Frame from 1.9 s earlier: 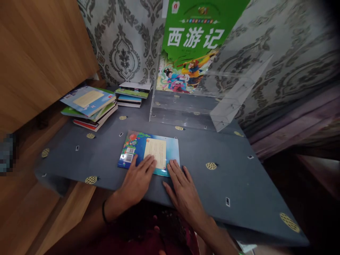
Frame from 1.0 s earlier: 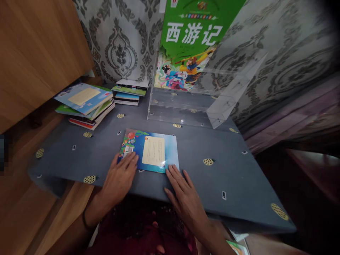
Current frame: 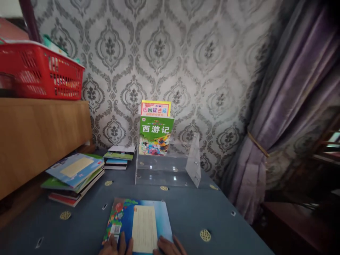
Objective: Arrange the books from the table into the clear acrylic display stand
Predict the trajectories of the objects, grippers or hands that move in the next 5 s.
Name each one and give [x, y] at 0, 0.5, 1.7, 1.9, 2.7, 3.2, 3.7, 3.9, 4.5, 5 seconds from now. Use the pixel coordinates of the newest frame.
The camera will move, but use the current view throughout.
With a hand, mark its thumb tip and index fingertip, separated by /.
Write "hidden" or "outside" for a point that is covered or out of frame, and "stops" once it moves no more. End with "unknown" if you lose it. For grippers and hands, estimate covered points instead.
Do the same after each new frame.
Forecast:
blue children's book with fish cover: [142, 224] [147, 221] [145, 236] [145, 235] [146, 234] [146, 235] [143, 234] stops

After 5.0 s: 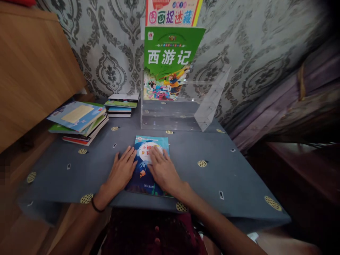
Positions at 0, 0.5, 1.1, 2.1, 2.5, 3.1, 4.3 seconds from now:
left hand: [135, 161]/[137, 152] [135, 161]/[138, 152] [144, 148]/[147, 142] [155, 148]/[168, 140] [156, 150]/[170, 143] [156, 165]/[173, 163] [141, 144]/[149, 140]
right hand: [148, 164]/[147, 152] [158, 163]/[154, 151] [160, 158]/[156, 148] [166, 154]/[159, 148] [177, 150]/[171, 142] [175, 152]/[169, 140] [140, 171]/[134, 164]

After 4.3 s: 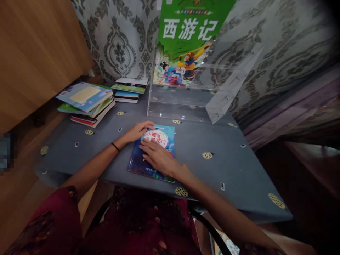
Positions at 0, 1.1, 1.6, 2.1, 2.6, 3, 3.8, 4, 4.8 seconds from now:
blue children's book with fish cover: [154, 151] [155, 149] [155, 149] [154, 149] [155, 150] [156, 150] [188, 130] [164, 144] [159, 149]
left hand: [146, 129]/[156, 126] [147, 129]/[155, 129] [148, 137]/[151, 130] [146, 137]/[148, 131] [146, 136]/[147, 128] [146, 132]/[143, 127] [153, 121]/[163, 117] [142, 143]/[150, 144] [137, 156]/[149, 154]
right hand: [143, 155]/[138, 147] [154, 186]/[154, 163] [155, 186]/[156, 164] [161, 170]/[163, 151] [161, 137]/[165, 127] [162, 135]/[168, 126] [202, 136]/[190, 125] [180, 151]/[171, 145] [133, 140]/[133, 129]

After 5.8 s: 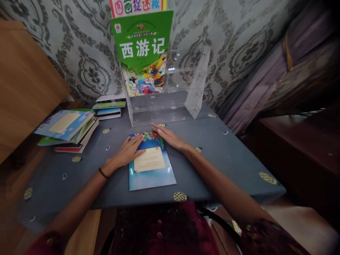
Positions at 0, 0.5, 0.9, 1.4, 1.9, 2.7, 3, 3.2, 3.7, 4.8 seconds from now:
left hand: [144, 150]/[146, 139] [175, 183]/[179, 165] [174, 181]/[184, 176] [139, 131]/[143, 134] [143, 135]/[146, 136] [158, 141]/[163, 136] [154, 145]/[158, 138] [147, 154]/[152, 145] [142, 169]/[146, 157] [137, 169]/[149, 165]
right hand: [156, 130]/[151, 124] [156, 129]/[151, 125] [154, 135]/[149, 128] [141, 151]/[141, 138] [132, 179]/[136, 159] [153, 176]/[156, 156] [152, 176]/[155, 156] [152, 176]/[155, 156] [153, 175]/[155, 157] [149, 144]/[149, 132]

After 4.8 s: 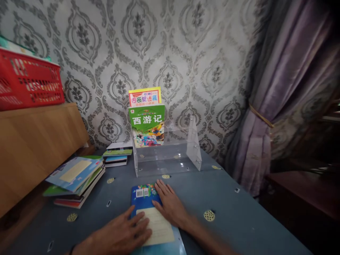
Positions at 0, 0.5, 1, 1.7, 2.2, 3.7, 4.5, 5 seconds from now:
blue children's book with fish cover: [153, 222] [153, 216] [159, 189] [146, 177] [146, 178] [146, 114] [149, 111] [150, 109]
left hand: [138, 238]/[151, 234] [140, 217]/[147, 211] [144, 182]/[145, 184] [135, 177]/[135, 178] [135, 178]/[133, 182] [132, 118]/[130, 122] [135, 115]/[134, 112] [136, 113]/[136, 111]
right hand: [153, 201]/[153, 184] [153, 200]/[153, 184] [167, 180]/[155, 187] [161, 185]/[156, 183] [162, 187]/[158, 183] [161, 123]/[158, 120] [164, 121]/[160, 117] [166, 121]/[160, 116]

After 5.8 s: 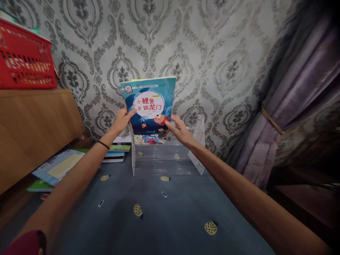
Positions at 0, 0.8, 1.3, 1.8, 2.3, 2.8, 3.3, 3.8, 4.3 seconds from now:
left hand: [137, 109]/[133, 116] [137, 109]/[133, 117] [139, 110]/[135, 113] [140, 109]/[136, 112] [139, 108]/[135, 111] [139, 109]/[136, 110] [137, 108]/[133, 103] [137, 106]/[132, 103] [138, 112]/[132, 107]
right hand: [165, 122]/[161, 120] [164, 118]/[162, 119] [163, 121]/[164, 120] [163, 120]/[166, 120] [163, 120]/[166, 119] [164, 117]/[170, 119] [164, 114]/[169, 117] [163, 111]/[167, 113] [163, 114]/[167, 117]

